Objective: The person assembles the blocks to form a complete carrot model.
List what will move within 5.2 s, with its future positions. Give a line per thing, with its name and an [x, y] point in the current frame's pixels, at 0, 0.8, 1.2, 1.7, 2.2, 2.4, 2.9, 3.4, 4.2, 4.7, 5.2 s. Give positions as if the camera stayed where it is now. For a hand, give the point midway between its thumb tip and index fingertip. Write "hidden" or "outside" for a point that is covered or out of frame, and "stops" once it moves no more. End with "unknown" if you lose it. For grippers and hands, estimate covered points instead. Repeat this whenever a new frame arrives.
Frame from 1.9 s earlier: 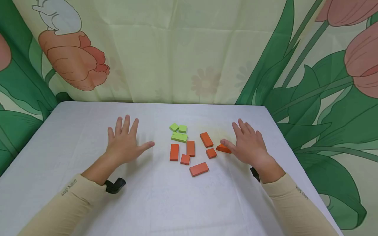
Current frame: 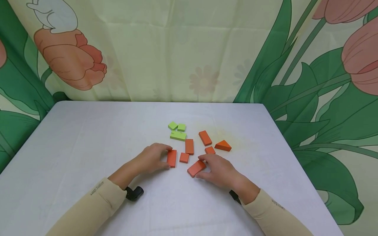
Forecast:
orange rectangular block: [172, 158] [177, 173] [194, 175] [203, 175] [211, 175] stops
orange rectangular block: [197, 168] [201, 170] [209, 174] [212, 175] [219, 175] stops
orange rectangular block: [190, 146] [190, 146] [190, 146] [190, 146] [190, 146] [190, 146] [190, 146] [191, 148] [187, 148] [195, 161] [200, 175]
left hand: [173, 159] [177, 174] [195, 177] [206, 178] [213, 178] [213, 178] [213, 172] [196, 152] [190, 148] [197, 163] [201, 176]
right hand: [199, 168] [203, 170] [212, 174] [215, 175] [223, 174] stops

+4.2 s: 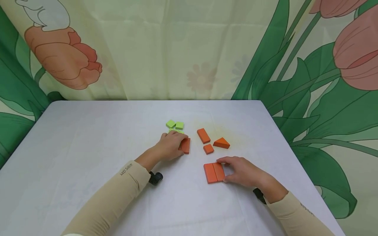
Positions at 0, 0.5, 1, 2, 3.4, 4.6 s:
orange rectangular block: [185, 146] [193, 159] [198, 172] [195, 176] stops
green rectangular block: [176, 131] [176, 131] [176, 131] [176, 131] [178, 135] [182, 139]
left hand: [188, 146] [196, 160] [200, 174] [198, 177] [178, 135] [181, 138]
right hand: [222, 172] [223, 172] [221, 171] [216, 174] stops

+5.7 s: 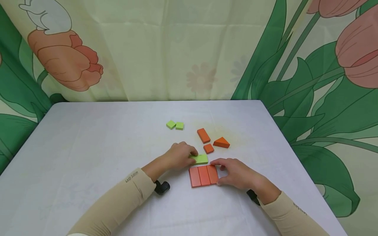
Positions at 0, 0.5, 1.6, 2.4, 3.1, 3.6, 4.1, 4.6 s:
small green square block: [171, 125] [171, 125] [172, 125] [170, 129] [185, 143] [186, 153] [187, 156] [188, 158]
left hand: [198, 160] [199, 163] [173, 129] [172, 128] [188, 142] [190, 153] [191, 157] [193, 162]

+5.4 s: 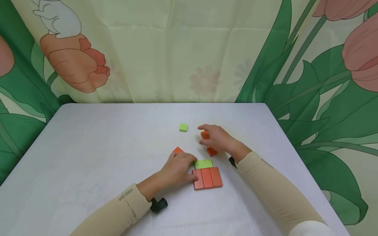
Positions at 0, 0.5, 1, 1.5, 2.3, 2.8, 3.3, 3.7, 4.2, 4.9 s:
small green square block: [184, 127] [184, 127] [183, 129] [185, 131] [201, 138] [216, 159] [216, 156] stops
right hand: [201, 136] [188, 127] [186, 128] [189, 129] [205, 139] [220, 161] [220, 159] [217, 158] [217, 171] [217, 176]

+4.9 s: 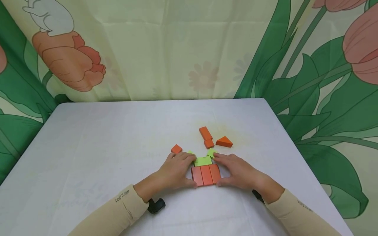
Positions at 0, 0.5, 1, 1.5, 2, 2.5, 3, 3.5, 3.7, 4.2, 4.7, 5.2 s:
orange rectangular block: [206, 175] [206, 173] [205, 166] [204, 160] stops
orange rectangular block: [216, 174] [215, 171] [214, 165] [213, 159] stops
orange rectangular block: [197, 176] [197, 173] [196, 167] [196, 160] stops
green rectangular block: [203, 161] [203, 159] [202, 153] [202, 147] stops
small green square block: [191, 153] [191, 151] [191, 146] [190, 140] stops
small green square block: [211, 153] [211, 151] [211, 145] [210, 140] stops
small orange square block: [177, 149] [177, 149] hidden hidden hidden hidden [176, 150] [181, 167] [188, 175] [198, 172] [201, 172] [202, 172]
left hand: [199, 172] [199, 169] [198, 163] [197, 156] [198, 155] [193, 152] [179, 150] [182, 167] [189, 177] [200, 172] [203, 170] [197, 153]
right hand: [216, 173] [215, 170] [214, 163] [214, 157] [214, 156] [217, 155] [212, 154] [210, 155] [210, 155] [210, 155] [211, 156] [217, 143]

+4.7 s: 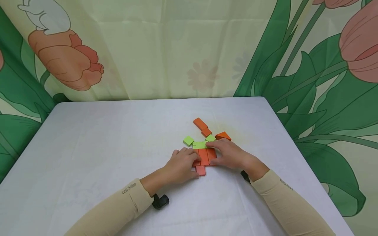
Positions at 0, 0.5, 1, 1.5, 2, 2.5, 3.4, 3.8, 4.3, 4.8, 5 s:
small orange square block: [206, 132] [206, 132] [205, 132] [204, 131] [208, 130] [209, 128] [212, 130] [212, 148] [211, 166] [209, 170] [209, 170]
left hand: [202, 169] [196, 152] stops
right hand: [209, 154] [215, 142] [209, 131] [208, 130] [212, 128] [212, 128] [213, 130] [214, 149] [213, 168] [214, 172] [214, 171]

